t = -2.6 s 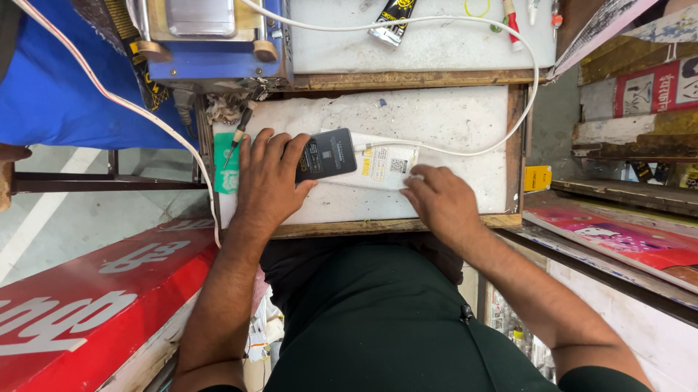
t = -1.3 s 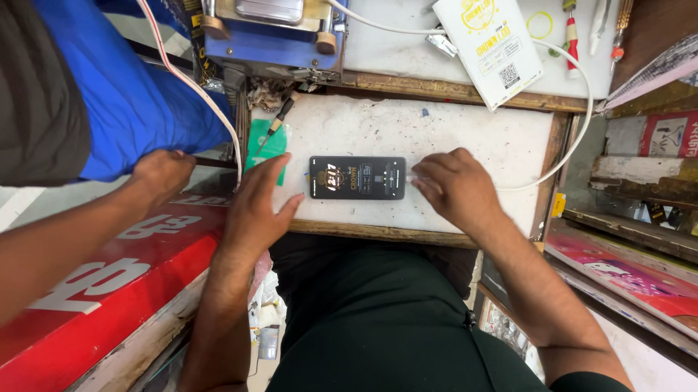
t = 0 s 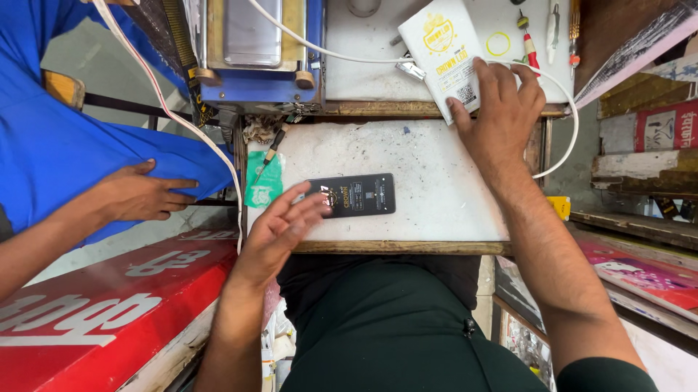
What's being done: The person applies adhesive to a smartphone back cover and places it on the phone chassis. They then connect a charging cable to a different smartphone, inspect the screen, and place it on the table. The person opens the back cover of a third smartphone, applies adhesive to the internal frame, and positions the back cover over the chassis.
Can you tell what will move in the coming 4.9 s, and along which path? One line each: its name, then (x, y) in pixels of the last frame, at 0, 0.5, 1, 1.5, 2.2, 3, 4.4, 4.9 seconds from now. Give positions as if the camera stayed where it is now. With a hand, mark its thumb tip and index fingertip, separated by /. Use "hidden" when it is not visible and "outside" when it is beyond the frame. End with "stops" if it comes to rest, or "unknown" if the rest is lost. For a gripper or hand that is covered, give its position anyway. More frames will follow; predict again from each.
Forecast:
smartphone chassis: (349, 196) (350, 194) (356, 198) (444, 200) (351, 196) (351, 196) (369, 191) (369, 191)
silver-backed phone display panel: (351, 195) (353, 193) (359, 196) (450, 198) (439, 188) (433, 190) (456, 185) (457, 187)
white packet with yellow logo: (444, 57) (427, 180) (444, 179) (444, 179) (444, 179) (444, 179) (477, 174) (478, 189)
white charging cable: (491, 61) (491, 61) (491, 61) (491, 61) (491, 61) (491, 61) (491, 61) (470, 62)
left hand: (316, 225)/(304, 184) (323, 222)/(323, 175) (331, 227)/(335, 173) (446, 228)/(470, 173) (324, 208)/(307, 166) (331, 226)/(333, 174) (325, 202)/(322, 196) (311, 212)/(303, 222)
right hand: (454, 103)/(481, 65) (452, 188)/(454, 158) (389, 219)/(395, 180) (472, 207)/(445, 169) (461, 193)/(471, 164) (432, 223)/(459, 173) (416, 211)/(424, 170) (480, 110)/(502, 87)

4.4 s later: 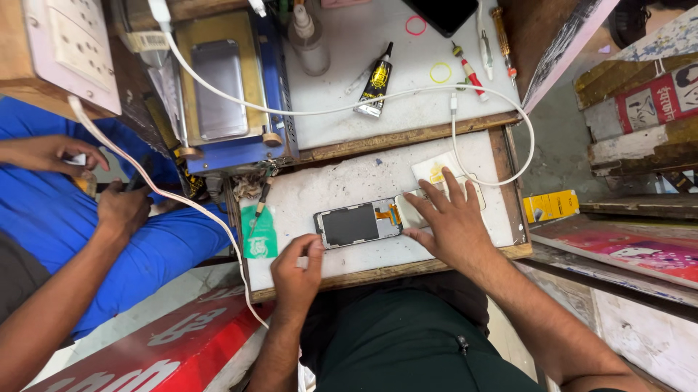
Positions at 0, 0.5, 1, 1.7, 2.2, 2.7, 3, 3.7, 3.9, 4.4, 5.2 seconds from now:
white charging cable: (398, 95) (409, 93) (376, 100) (382, 71) stops
black and yellow glue tube: (376, 84) (376, 84) (376, 84) (376, 84) (376, 84) (376, 84) (376, 84) (376, 84) (376, 84) (365, 176) (353, 231)
left hand: (318, 241)/(316, 236) (309, 253)/(304, 264) (333, 253)/(325, 263) (348, 246)/(339, 254) (342, 240)/(335, 247) (320, 242)/(320, 241) (289, 238)/(285, 231) (282, 222)/(270, 210) (297, 224)/(288, 211) (357, 253)/(368, 217) (345, 239)/(345, 225)
right hand: (407, 234)/(406, 194) (444, 130)/(459, 106) (440, 53)/(444, 36) (447, 106)/(439, 92) (459, 103)/(460, 94) (409, 136)/(407, 125) (411, 225)/(401, 183) (408, 186)/(408, 155) (392, 129)/(384, 104) (392, 204)/(388, 196) (365, 241)/(370, 220)

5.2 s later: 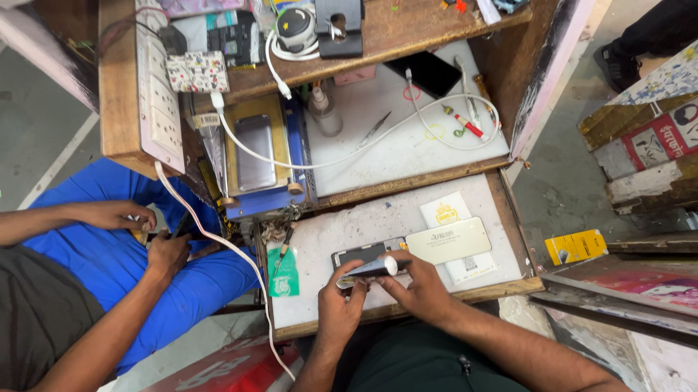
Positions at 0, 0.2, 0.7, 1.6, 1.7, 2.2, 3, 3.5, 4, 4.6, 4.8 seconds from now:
black and yellow glue tube: (369, 270) (377, 261) (382, 259) (345, 273) (343, 265) (341, 286) (359, 262) (383, 284) (379, 275) (383, 248) (390, 258)
left hand: (362, 279)/(362, 266) (357, 270)/(369, 271) (368, 275)/(371, 282) (346, 274)/(358, 275) (343, 275)/(358, 275) (347, 284)/(359, 284) (357, 274)/(370, 276) (380, 282)/(384, 287) (376, 286)/(382, 294) (383, 288)/(377, 281) (388, 292)/(382, 282)
right hand: (380, 280)/(384, 260) (386, 270)/(390, 253) (385, 270)/(389, 254) (400, 83)/(387, 76) (394, 41)/(388, 34) (371, 6)/(372, 5) (371, 268)/(367, 258) (385, 293)/(384, 290) (381, 288)/(387, 295) (381, 277)/(383, 280) (385, 277)/(381, 276)

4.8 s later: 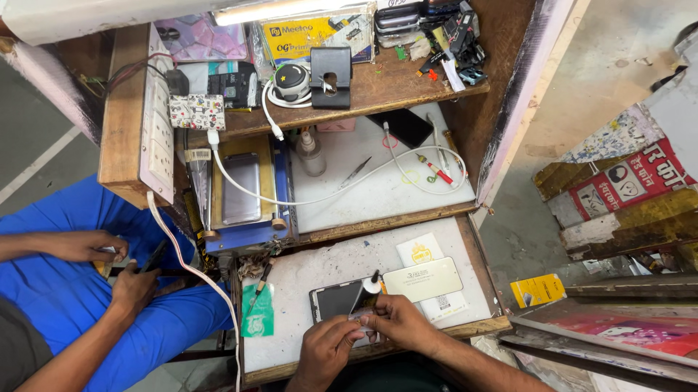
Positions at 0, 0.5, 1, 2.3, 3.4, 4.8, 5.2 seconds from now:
black and yellow glue tube: (366, 297) (365, 306) (356, 297) (366, 302) (382, 287) (371, 300) (375, 307)
glossy black phone screen: (240, 188) (240, 188) (240, 188) (240, 188) (240, 188) (240, 188) (236, 170)
left hand: (364, 334)/(358, 323) (362, 340)/(355, 332) (358, 328)/(351, 322) (357, 317)/(359, 324) (326, 337)/(310, 333) (258, 240)/(251, 232) (248, 194)/(230, 195)
right hand: (361, 317)/(357, 316) (365, 325)/(362, 330) (366, 320)/(371, 328) (364, 325)/(365, 327) (370, 312)/(369, 317) (371, 320)/(370, 318) (377, 329)/(383, 331)

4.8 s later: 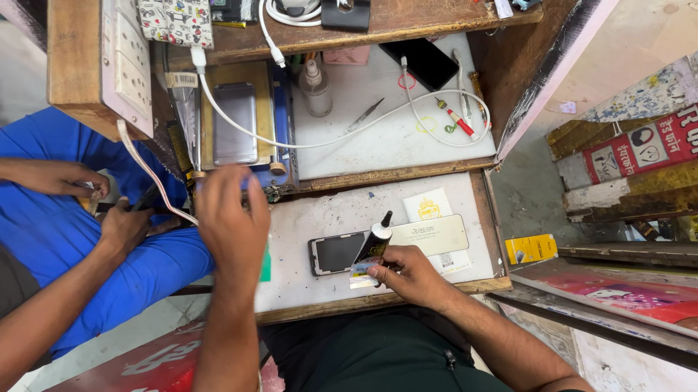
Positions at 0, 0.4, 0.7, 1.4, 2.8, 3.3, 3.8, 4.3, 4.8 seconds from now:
black and yellow glue tube: (372, 252) (375, 258) (380, 258) (395, 233) (305, 267) (360, 247) stops
glossy black phone screen: (234, 123) (229, 101) (218, 169) (366, 132) stops
left hand: (255, 183)/(246, 173) (243, 130)/(222, 130) (222, 196)/(201, 176) (366, 262)/(374, 241) (291, 274)/(290, 257) (356, 256)/(352, 241) stops
right hand: (371, 272)/(370, 269) (376, 280)/(382, 282) (379, 282)/(379, 283) (392, 263)/(388, 266) (372, 296)/(368, 281) (371, 290)/(363, 266) stops

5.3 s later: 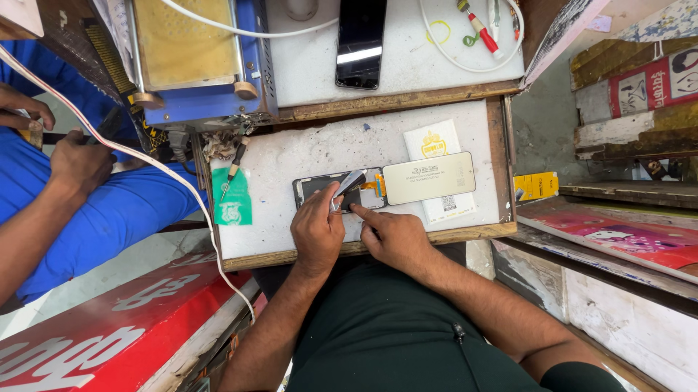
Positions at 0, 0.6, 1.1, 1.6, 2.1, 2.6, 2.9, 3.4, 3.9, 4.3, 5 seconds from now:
black and yellow glue tube: (347, 186) (341, 186) (329, 188) (318, 189) (307, 190) (295, 192) (287, 193) (278, 194) (263, 204) (270, 203) (275, 201)
left hand: (337, 197)/(334, 185) (328, 197)/(327, 184) (319, 200)/(316, 188) (305, 202)/(303, 189) (290, 206)/(290, 190) (282, 206)/(279, 193) (275, 206)/(270, 194) (269, 208)/(262, 196) (257, 214)/(245, 201) (264, 212)/(256, 202) (266, 212)/(259, 201)

